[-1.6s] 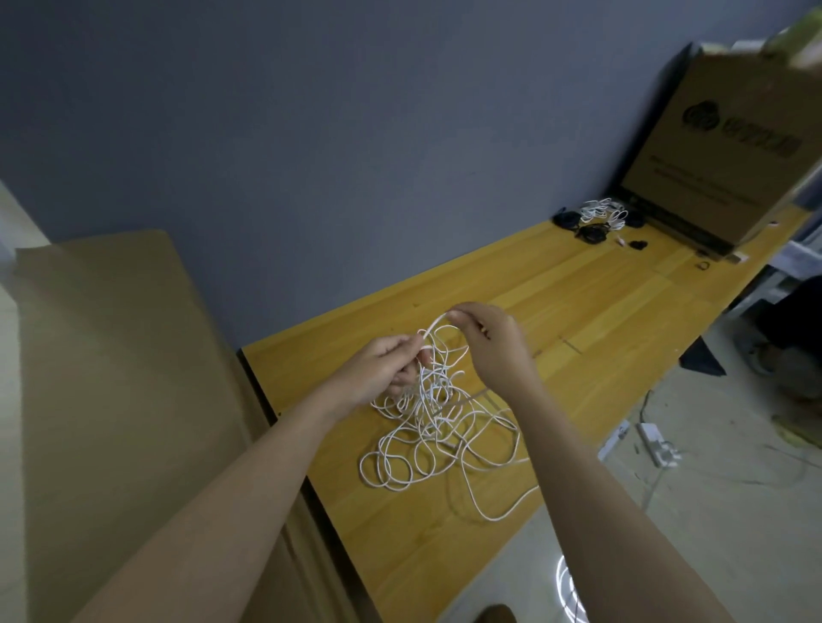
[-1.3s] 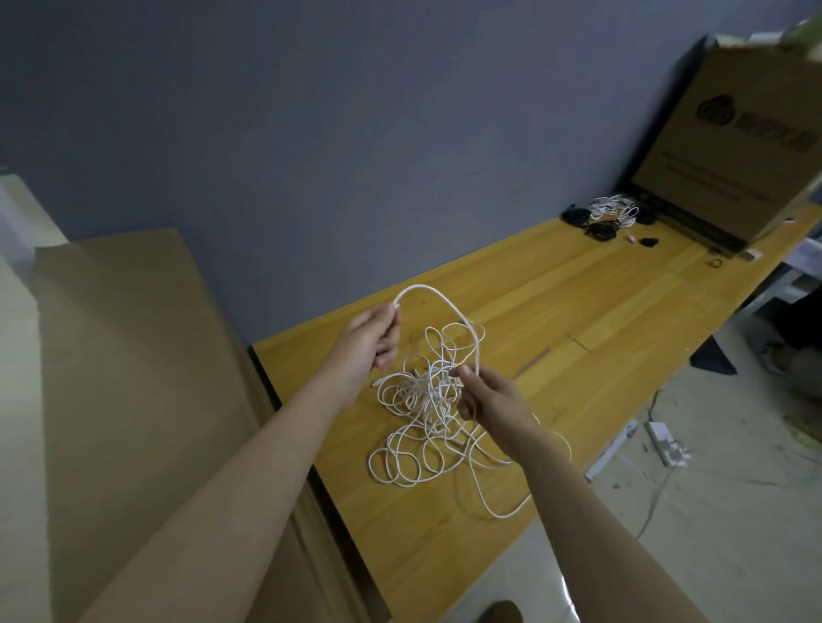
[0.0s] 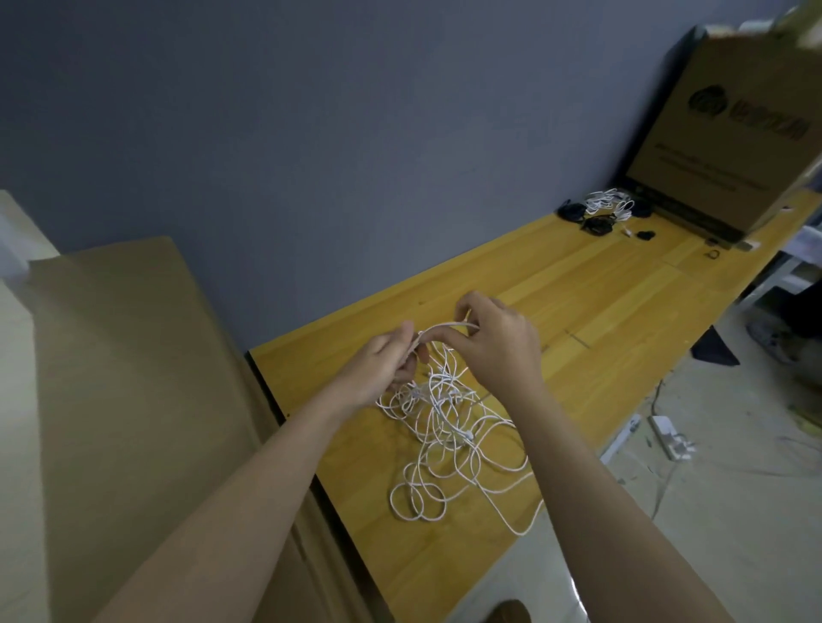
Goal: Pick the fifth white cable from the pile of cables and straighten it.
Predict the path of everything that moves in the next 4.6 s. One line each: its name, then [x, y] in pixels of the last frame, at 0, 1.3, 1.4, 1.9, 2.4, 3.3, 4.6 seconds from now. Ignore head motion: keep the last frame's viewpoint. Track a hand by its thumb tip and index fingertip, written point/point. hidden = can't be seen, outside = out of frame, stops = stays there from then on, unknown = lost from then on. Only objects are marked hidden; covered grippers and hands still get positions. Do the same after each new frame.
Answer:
white cable: [439, 326] [403, 274] [392, 297] [377, 354] [416, 370] [394, 322] [431, 275]
left hand: [416, 318]/[424, 360] [369, 301]/[368, 341] [372, 300]/[376, 336] [369, 293]/[377, 314] [419, 339]/[414, 361] [376, 292]/[374, 332] [402, 302]/[388, 347]
right hand: [421, 326]/[460, 324] [453, 302]/[446, 327] [437, 327]/[436, 349] [407, 427]/[396, 425] [429, 358]/[440, 357] [420, 390]/[406, 396] [509, 195]/[496, 193]

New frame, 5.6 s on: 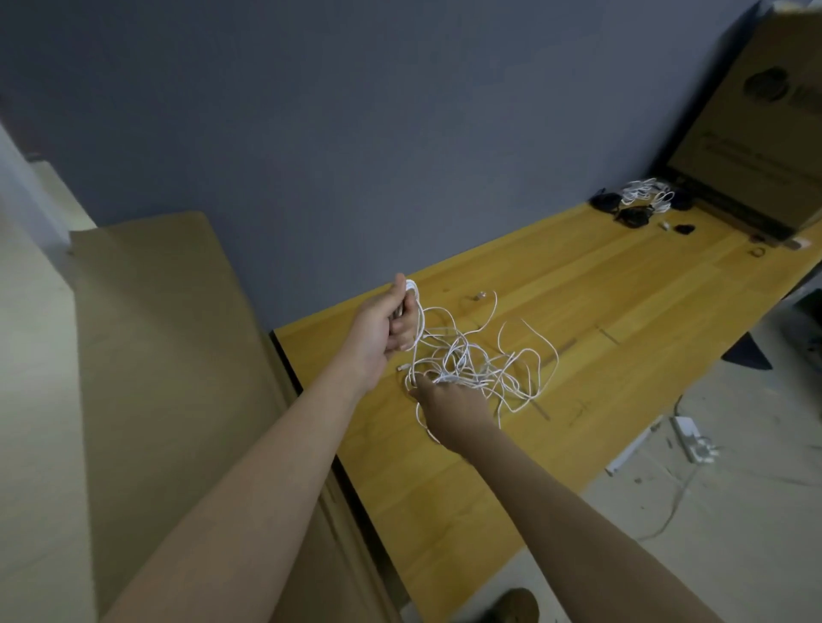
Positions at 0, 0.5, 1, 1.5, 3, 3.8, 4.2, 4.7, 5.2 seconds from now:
white cable: [415, 306] [408, 310] [467, 361] [449, 350] [428, 284] [432, 318] [403, 300] [411, 309] [448, 358]
left hand: [404, 274]/[410, 309] [441, 329]/[430, 337] [475, 349]/[444, 380] [442, 308]/[429, 343] [429, 293]/[424, 326] [410, 278]/[406, 324] [419, 290]/[423, 314] [450, 323]/[441, 321] [477, 359]/[457, 379]
right hand: [415, 387]/[417, 380] [434, 395]/[431, 398] [487, 367]/[489, 372] [473, 366]/[454, 377] [530, 210]/[524, 184] [464, 340]/[461, 355] [418, 392]/[428, 391] [445, 413]/[427, 395] [465, 356]/[467, 350]

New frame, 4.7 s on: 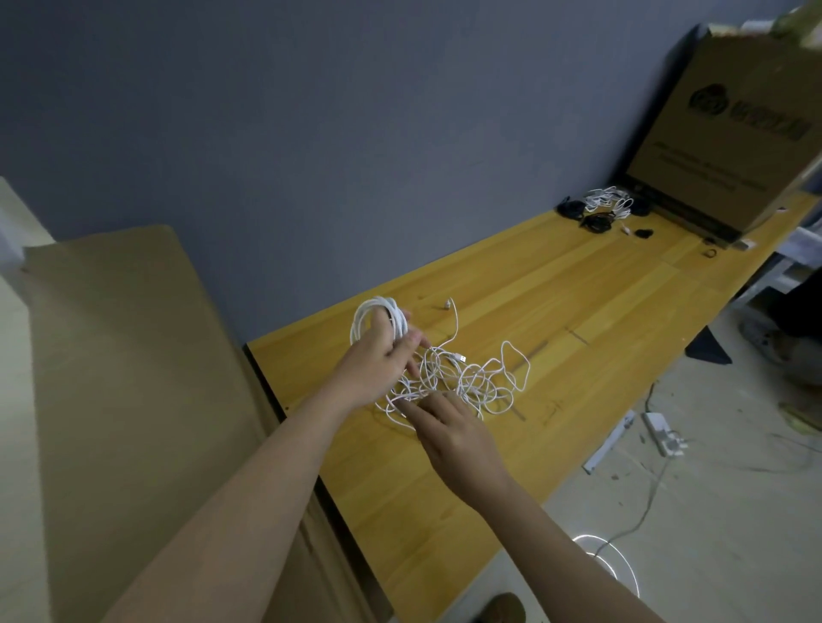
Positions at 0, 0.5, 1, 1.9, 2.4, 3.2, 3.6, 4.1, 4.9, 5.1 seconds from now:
white cable: [381, 313] [419, 360] [407, 321] [370, 308] [351, 298] [401, 323] [395, 320] [411, 337] [373, 323] [381, 347]
left hand: [419, 326]/[411, 325] [446, 360]/[428, 380] [402, 303]/[398, 339] [355, 286]/[359, 326] [364, 283]/[377, 304] [396, 291]/[393, 337] [390, 297]/[388, 333] [407, 301]/[396, 344] [420, 338]/[399, 342] [443, 379]/[401, 363]
right hand: [418, 415]/[400, 398] [436, 358]/[438, 352] [485, 303]/[472, 312] [474, 346]/[466, 348] [431, 443]/[414, 428] [489, 365]/[485, 362] [504, 377]/[499, 365] [436, 347]/[420, 355] [412, 393]/[410, 388] [446, 386]/[448, 374]

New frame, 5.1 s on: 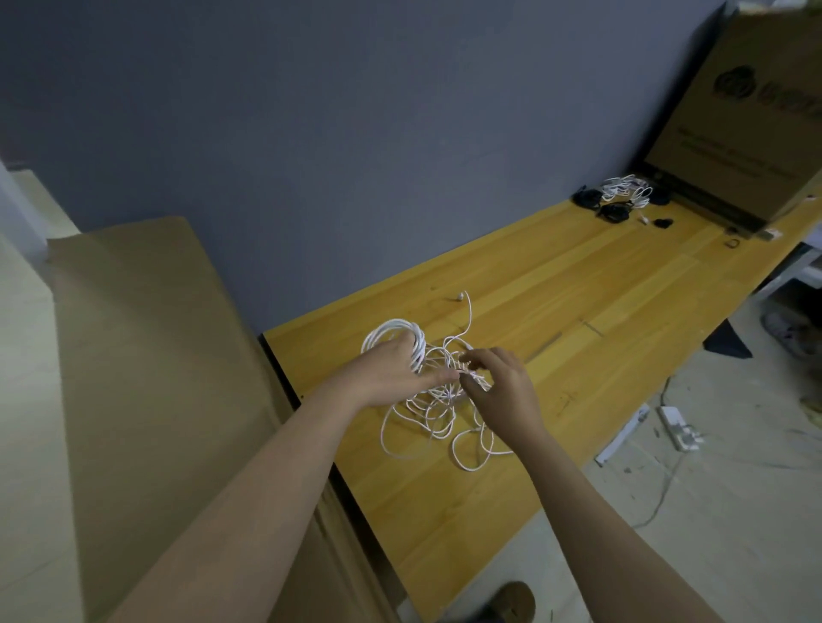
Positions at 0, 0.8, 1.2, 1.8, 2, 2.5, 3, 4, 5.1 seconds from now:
white cable: [396, 337] [375, 293] [394, 301] [347, 288] [362, 286] [386, 296] [406, 312] [426, 358] [372, 289]
left hand: [458, 368]/[416, 352] [385, 282]/[394, 307] [409, 291]/[414, 319] [348, 267]/[362, 288] [377, 273]/[385, 297] [401, 286]/[402, 313] [388, 275]/[401, 310] [456, 373]/[428, 371] [391, 280]/[386, 310]
right hand: [460, 376]/[462, 364] [488, 362]/[490, 376] [480, 385]/[479, 350] [498, 388]/[486, 406] [512, 399]/[500, 418] [427, 346]/[407, 346] [439, 324]/[431, 319] [458, 388]/[459, 380] [495, 225]/[485, 238]

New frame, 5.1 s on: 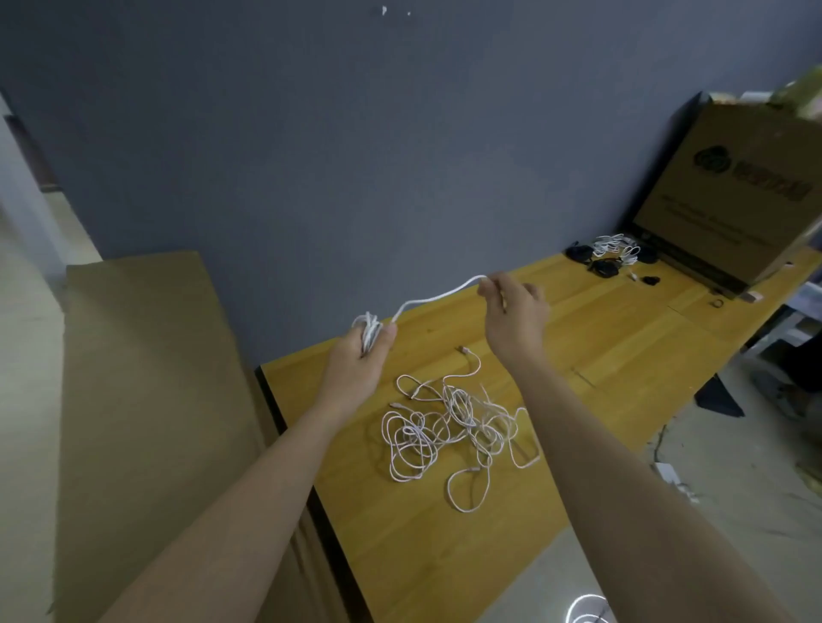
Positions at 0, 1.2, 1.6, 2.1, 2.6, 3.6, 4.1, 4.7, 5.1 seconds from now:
white cable: [372, 330] [410, 389] [418, 372] [412, 358] [414, 360] [402, 374] [411, 365] [411, 353] [405, 362]
left hand: [392, 323]/[384, 351] [444, 383]/[409, 413] [434, 356]/[413, 391] [422, 341]/[409, 381] [404, 321]/[402, 365] [436, 355]/[430, 412] [406, 334]/[410, 373] [407, 334]/[409, 371] [396, 328]/[403, 367]
right hand: [489, 278]/[480, 289] [456, 382]/[464, 380] [500, 326]/[485, 342] [501, 280]/[494, 262] [452, 361]/[444, 388] [425, 384]/[433, 375] [457, 408]/[460, 424] [513, 299]/[503, 295] [479, 357]/[470, 374]

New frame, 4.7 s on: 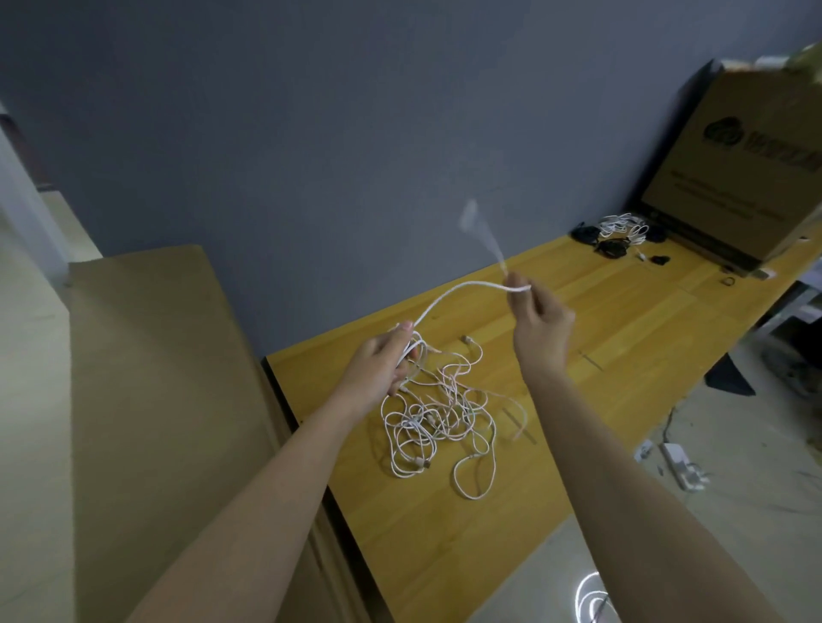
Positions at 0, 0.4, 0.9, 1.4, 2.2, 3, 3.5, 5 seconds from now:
white cable: [415, 340] [409, 350] [387, 331] [393, 362] [425, 375] [430, 357] [427, 359] [632, 389]
left hand: [411, 322]/[413, 359] [399, 316]/[407, 355] [402, 321]/[417, 338] [430, 366]/[412, 390] [447, 362]/[423, 382] [422, 322]/[410, 363] [427, 333]/[417, 355] [567, 345]/[555, 354]
right hand: [518, 283]/[507, 278] [484, 343]/[476, 361] [416, 421]/[412, 409] [447, 393]/[446, 388] [457, 360]/[442, 364] [437, 339]/[410, 348] [438, 338]/[427, 342] [648, 365]/[631, 372]

